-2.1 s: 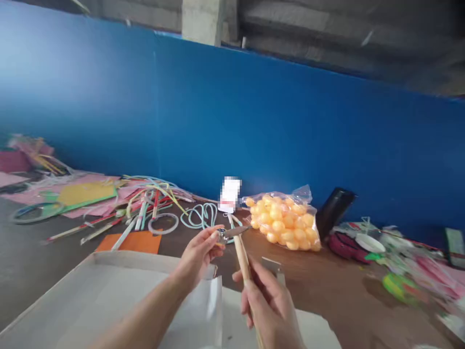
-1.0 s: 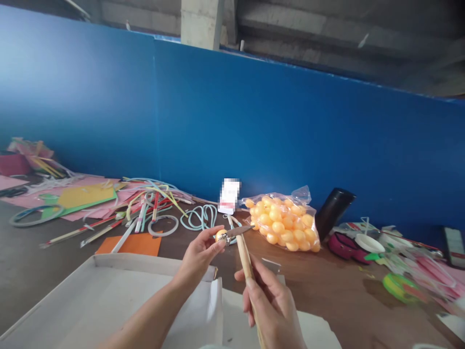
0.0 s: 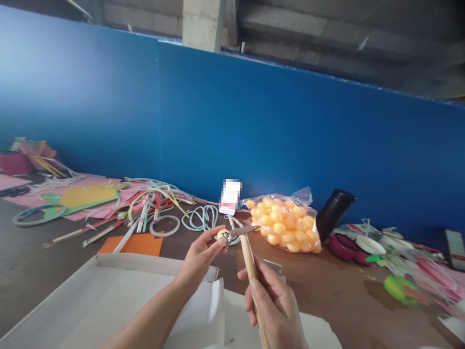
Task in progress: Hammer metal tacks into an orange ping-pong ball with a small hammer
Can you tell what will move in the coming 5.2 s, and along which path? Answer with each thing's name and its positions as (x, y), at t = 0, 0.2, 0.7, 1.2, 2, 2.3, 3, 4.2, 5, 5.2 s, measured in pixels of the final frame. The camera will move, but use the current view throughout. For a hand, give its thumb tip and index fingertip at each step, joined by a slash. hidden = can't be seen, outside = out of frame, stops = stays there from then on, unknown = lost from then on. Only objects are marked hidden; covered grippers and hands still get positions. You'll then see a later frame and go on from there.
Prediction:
orange ping-pong ball studded with tacks: (224, 238) (222, 238) (214, 234) (216, 235) (228, 247) (230, 249) (231, 251) (246, 280) (244, 276) (244, 276)
small wooden-handled hammer: (252, 275) (250, 275) (247, 279) (241, 298) (245, 312) stops
metal tack: hidden hidden hidden hidden hidden hidden (266, 263) (253, 272) stops
left hand: (223, 239)/(224, 227) (222, 239)/(223, 227) (212, 231)/(216, 231) (213, 232)/(216, 230) (225, 244)/(231, 239) (227, 246)/(233, 242) (228, 248)/(234, 244) (250, 276)/(258, 269) (246, 268)/(252, 267) (246, 267)/(253, 267)
right hand: (252, 276)/(249, 253) (252, 275)/(250, 253) (245, 274)/(241, 257) (236, 282)/(230, 270) (274, 275)/(271, 278) (267, 271)/(263, 274) (266, 259)/(266, 266) (253, 268)/(250, 269) (252, 266)/(248, 272) (253, 265)/(249, 274)

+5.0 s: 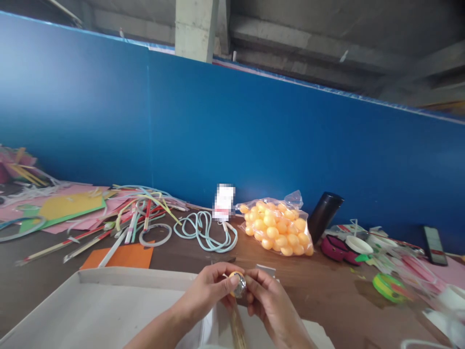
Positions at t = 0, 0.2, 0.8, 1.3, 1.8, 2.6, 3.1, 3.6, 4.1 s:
orange ping-pong ball studded with tacks: (238, 284) (238, 284) (231, 268) (232, 267) (234, 270) stops
left hand: (239, 276)/(246, 274) (239, 275)/(247, 274) (226, 260)/(233, 254) (228, 262)/(235, 257) (231, 264)/(237, 260) (232, 265)/(239, 261) (230, 266)/(240, 259) (232, 267)/(239, 263) (234, 268)/(237, 264)

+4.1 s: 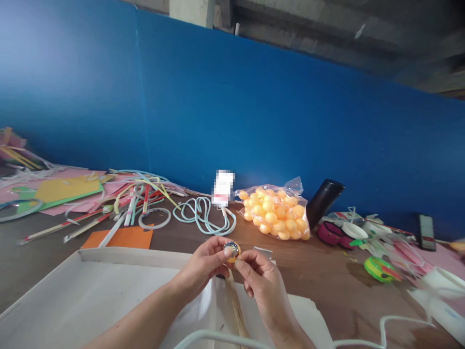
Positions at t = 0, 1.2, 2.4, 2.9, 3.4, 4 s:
orange ping-pong ball studded with tacks: (232, 252) (232, 252) (231, 252) (229, 246) (219, 235) (213, 231)
small wooden-handled hammer: (235, 302) (235, 302) (235, 302) (235, 302) (233, 278) (243, 260)
left hand: (232, 249)/(235, 246) (230, 249)/(232, 248) (233, 253)/(232, 248) (225, 242)/(229, 240) (215, 232)/(219, 225) (210, 228)/(210, 226)
right hand: (239, 259)/(239, 265) (239, 260)/(239, 266) (238, 257)/(239, 266) (239, 258)/(239, 264) (233, 280)/(229, 271) (242, 263)/(235, 257)

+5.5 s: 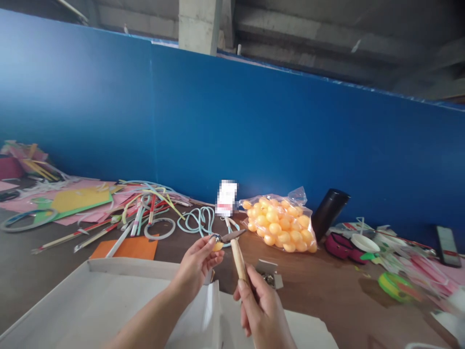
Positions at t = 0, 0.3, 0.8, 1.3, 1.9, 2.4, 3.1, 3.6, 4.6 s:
left hand: (215, 240)/(216, 240) (215, 241)/(215, 239) (215, 240)/(215, 240) (215, 241)/(214, 240) (215, 240)/(214, 240) (214, 240)/(219, 235) (215, 239)/(216, 236) (215, 239)/(214, 235) (211, 237)/(213, 231)
right hand: (241, 279)/(235, 266) (242, 277)/(237, 266) (240, 278)/(234, 274) (240, 279)/(234, 271) (241, 279)/(235, 276) (246, 279)/(239, 284) (241, 281)/(236, 265) (239, 281)/(236, 264) (239, 282)/(234, 268)

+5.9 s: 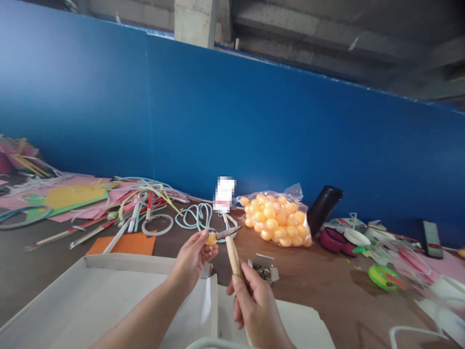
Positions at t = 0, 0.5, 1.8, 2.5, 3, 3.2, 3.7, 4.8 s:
orange ping-pong ball studded with tacks: (210, 238) (209, 235) (215, 240) (218, 245) (224, 248) (226, 250) (231, 255) (235, 260)
small wooden-handled hammer: (238, 274) (238, 290) (232, 302) stops
metal tack: hidden hidden hidden (263, 266) (254, 262) (251, 261) (248, 261) (242, 260)
left hand: (209, 232)/(211, 234) (207, 232)/(206, 232) (213, 235)/(214, 236) (216, 238)/(218, 239) (220, 242)/(225, 241) (221, 244)/(227, 244) (226, 250)/(231, 247) (234, 255)/(238, 253)
right hand: (234, 273)/(230, 262) (233, 282)/(226, 271) (268, 266)/(264, 264) (270, 266)/(267, 271) (253, 260)/(254, 265) (254, 260)/(252, 257) (254, 262)/(254, 262) (246, 263)/(245, 267)

